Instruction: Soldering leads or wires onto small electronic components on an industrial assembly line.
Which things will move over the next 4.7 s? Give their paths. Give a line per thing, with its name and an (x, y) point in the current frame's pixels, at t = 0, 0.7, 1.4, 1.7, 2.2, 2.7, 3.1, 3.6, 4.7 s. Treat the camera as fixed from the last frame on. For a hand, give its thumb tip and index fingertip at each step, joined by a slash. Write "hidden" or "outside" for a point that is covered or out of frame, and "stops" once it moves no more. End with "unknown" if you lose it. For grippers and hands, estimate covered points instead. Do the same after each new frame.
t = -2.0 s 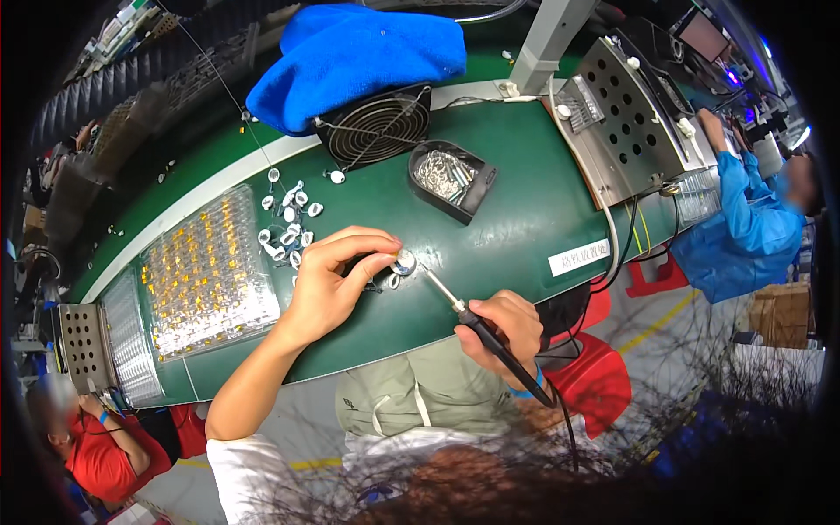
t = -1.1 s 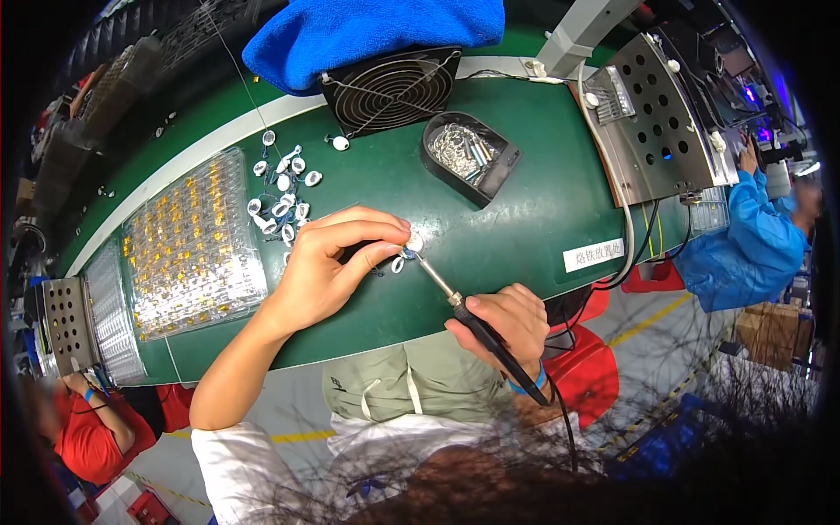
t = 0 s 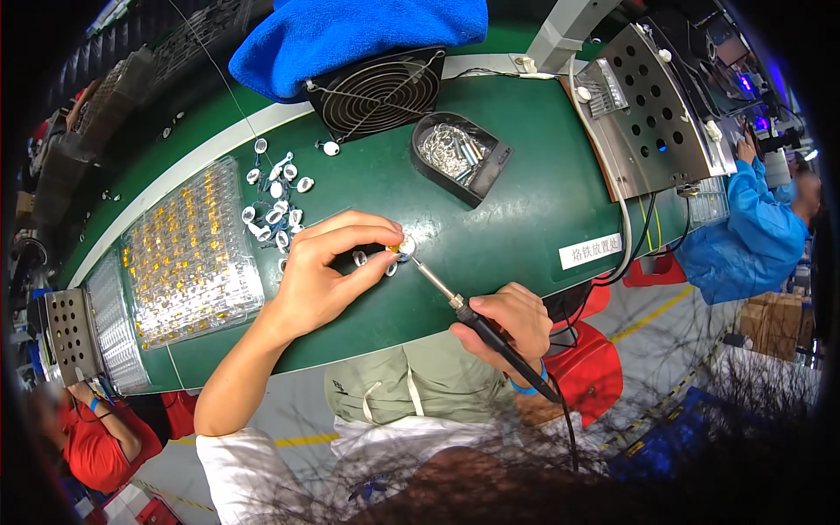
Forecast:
black-handled soldering iron: (475, 322) (469, 321) (470, 321) (474, 323) (506, 284) (519, 184) (525, 195) (500, 270) (462, 258)
black solder scrap tray: (459, 157) (459, 157) (459, 157) (459, 157) (459, 157) (461, 161) (480, 169) stops
white earbud shell with wires: (406, 248) (406, 248) (406, 248) (406, 249) (395, 244) (192, 173) (217, 97) hidden hidden
small yellow component: (395, 248) (395, 250) (396, 250) (398, 252) (392, 251) (184, 161) hidden hidden hidden
left hand: (387, 257)/(395, 239) (384, 259)/(395, 244) (385, 259)/(396, 243) (389, 260)/(400, 242) (381, 261)/(392, 245) (179, 163)/(182, 150) (209, 103)/(217, 80) (255, 191)/(252, 182) (149, 282)/(145, 267)
right hand: (447, 325)/(476, 299) (441, 325)/(468, 301) (440, 326)/(468, 299) (443, 330)/(472, 301) (470, 287)/(492, 256) (479, 209)/(499, 157) (471, 222)/(516, 160) (465, 278)/(472, 265) (430, 287)/(430, 273)

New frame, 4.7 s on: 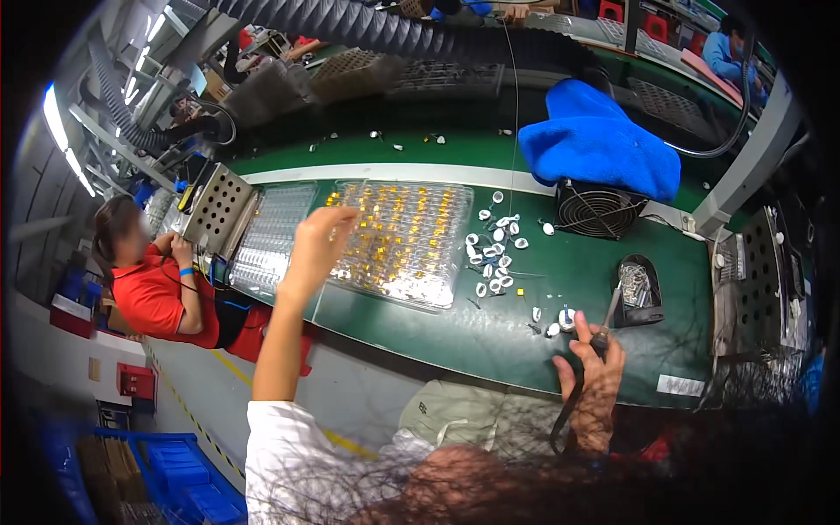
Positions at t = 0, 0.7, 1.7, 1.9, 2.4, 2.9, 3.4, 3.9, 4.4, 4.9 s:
black-handled soldering iron: (596, 349) (597, 352) (597, 355) (596, 354) (599, 355) (607, 360) (614, 365) (605, 356) (594, 354) (615, 351)
white earbud shell with wires: hidden hidden hidden hidden hidden hidden (347, 144) (501, 271) (530, 297) (518, 313)
left hand: (354, 227)/(360, 216) (319, 209)/(333, 194) (328, 200)/(341, 183) (326, 199)/(338, 186) (383, 168)/(385, 155) (341, 128)/(346, 123) (345, 146)/(341, 144) (494, 273)/(494, 262) (528, 299)/(536, 295) (337, 258)/(343, 245)
right hand: (561, 362)/(573, 348) (561, 361)/(574, 347) (562, 362)/(573, 350) (557, 360)/(576, 351) (558, 360)/(577, 349) (573, 371)/(579, 361) (581, 369)/(591, 350) (577, 352)/(592, 337) (573, 349)/(586, 334) (583, 352)/(596, 334)

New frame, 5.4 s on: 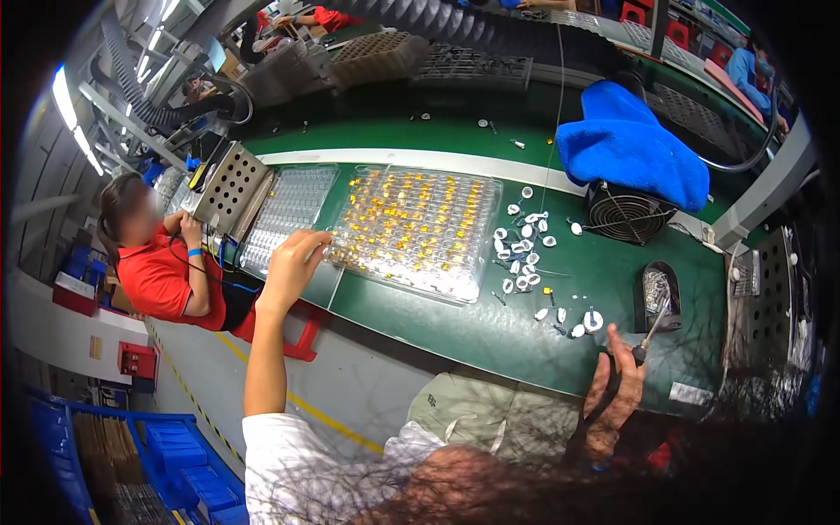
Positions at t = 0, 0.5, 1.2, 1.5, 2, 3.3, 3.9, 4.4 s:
black-handled soldering iron: (634, 358) (623, 366) (605, 405) (595, 400) (628, 397) (600, 398) stops
small yellow component: (328, 239) (490, 255) (586, 315) (582, 317) stops
left hand: (321, 248)/(326, 236) (476, 259)/(490, 239) (575, 318)/(585, 312) (573, 319)/(581, 313) (573, 320)/(602, 288) (567, 322)/(595, 289) stops
right hand: (602, 357)/(616, 340) (597, 358)/(612, 345) (590, 402)/(616, 389) (579, 392)/(604, 383) (594, 384)/(623, 368) (586, 389)/(611, 377) stops

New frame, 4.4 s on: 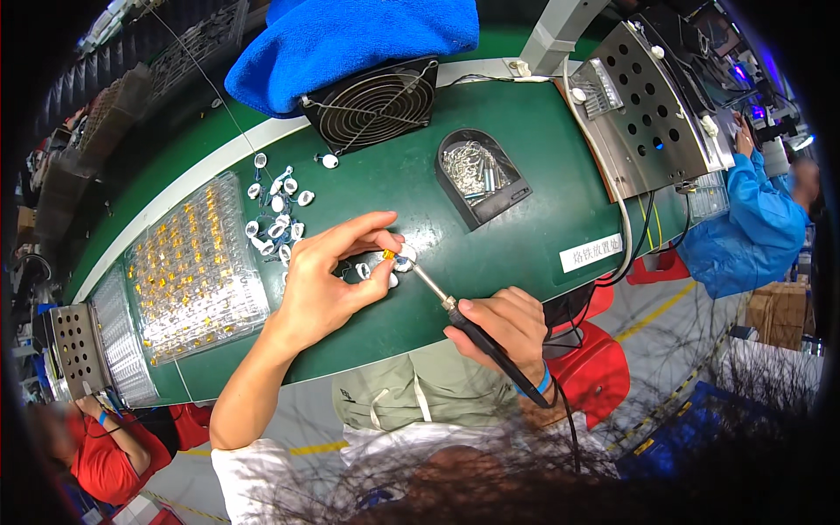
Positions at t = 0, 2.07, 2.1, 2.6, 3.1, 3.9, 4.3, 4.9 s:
black-handled soldering iron: (469, 327) (514, 255) (516, 256) (469, 266) (483, 278) (458, 275) (466, 262) (477, 276)
white earbud shell with wires: (404, 259) (394, 266) (389, 266) (225, 158) hidden hidden hidden hidden
small yellow component: (388, 255) (384, 254) (375, 244) hidden hidden hidden hidden hidden
small yellow component: hidden hidden hidden hidden hidden hidden (150, 278) (246, 229)
left hand: (385, 266)/(392, 216) (381, 267)/(389, 239) (357, 262)/(364, 234) (231, 154)/(233, 130) (273, 209)/(269, 198) (378, 301)/(390, 282) (153, 292)/(148, 277) (232, 245)/(243, 227)
right hand: (448, 328)/(464, 302) (496, 253)/(502, 217) (494, 255)/(502, 219) (436, 278)/(439, 249) (454, 279)/(450, 263) (436, 287)/(430, 277) (435, 278)/(436, 274) (438, 286)/(445, 277)

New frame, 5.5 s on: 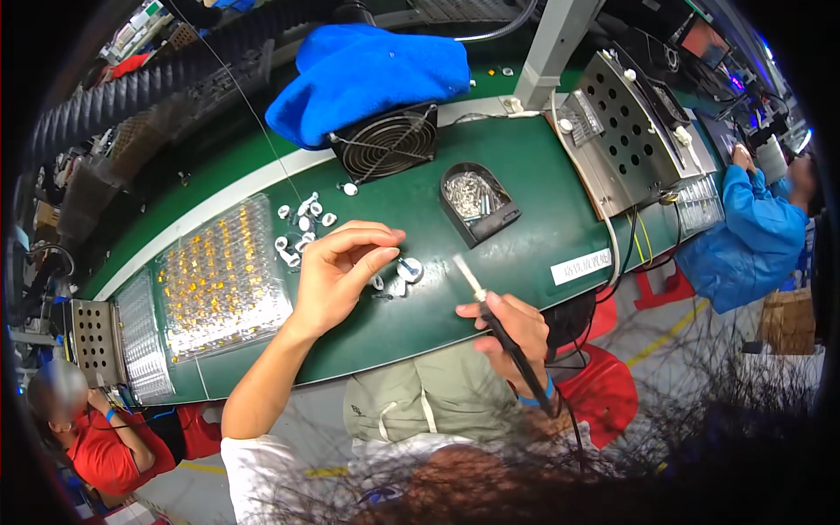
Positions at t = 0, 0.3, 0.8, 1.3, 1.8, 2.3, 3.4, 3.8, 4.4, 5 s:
black-handled soldering iron: (496, 324) (481, 331) (474, 331) (484, 330) (485, 329) (477, 332) (484, 328) (511, 273) (469, 286) (472, 289)
white earbud shell with wires: (409, 269) (409, 269) (409, 269) (409, 269) (409, 269) (409, 269) (409, 269) (401, 289) hidden hidden
small yellow component: (399, 245) (408, 264) (411, 266) (412, 265) (412, 269) (408, 271) (397, 274) (392, 276) hidden hidden
left hand: (388, 254)/(393, 242) (397, 269)/(403, 260) (400, 269)/(407, 262) (403, 271)/(409, 263) (404, 277)/(408, 264) (403, 280)/(409, 264) unknown
right hand: (470, 337)/(483, 295) (453, 331)/(476, 305) (447, 332)/(468, 310) (452, 335)/(478, 310) (457, 336)/(486, 311) (449, 338)/(473, 313) (452, 342)/(481, 312) (494, 272)/(499, 236) (447, 294)/(440, 269) (455, 294)/(446, 282)

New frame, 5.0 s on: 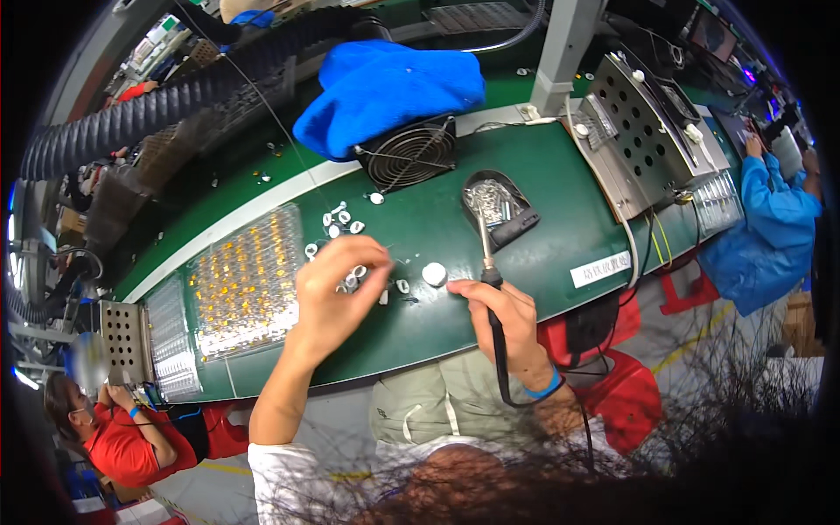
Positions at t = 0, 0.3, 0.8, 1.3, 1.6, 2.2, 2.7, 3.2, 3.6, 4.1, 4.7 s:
black-handled soldering iron: (492, 291) (486, 293) (482, 293) (491, 287) (488, 286) (501, 300) (505, 333) (496, 338) (497, 338) (498, 339) (506, 338)
small yellow component: hidden hidden hidden hidden (203, 332) (332, 276) (430, 265) (437, 275) stops
left hand: (378, 268)/(378, 256) (421, 290)/(426, 281) (397, 309)/(398, 300) (194, 344)/(194, 329) (200, 353)/(199, 333) (322, 290)/(322, 278) (421, 268)/(427, 260) (426, 280)/(432, 273) stops
right hand: (476, 297)/(467, 285) (459, 299)/(461, 288) (463, 305)/(455, 293) (464, 300)/(463, 292) (463, 300)/(463, 293) (471, 312)/(472, 289) (485, 335)/(503, 310) (477, 341)/(494, 319) (475, 341)/(492, 318) (476, 341)/(494, 318) (487, 340)/(504, 315)

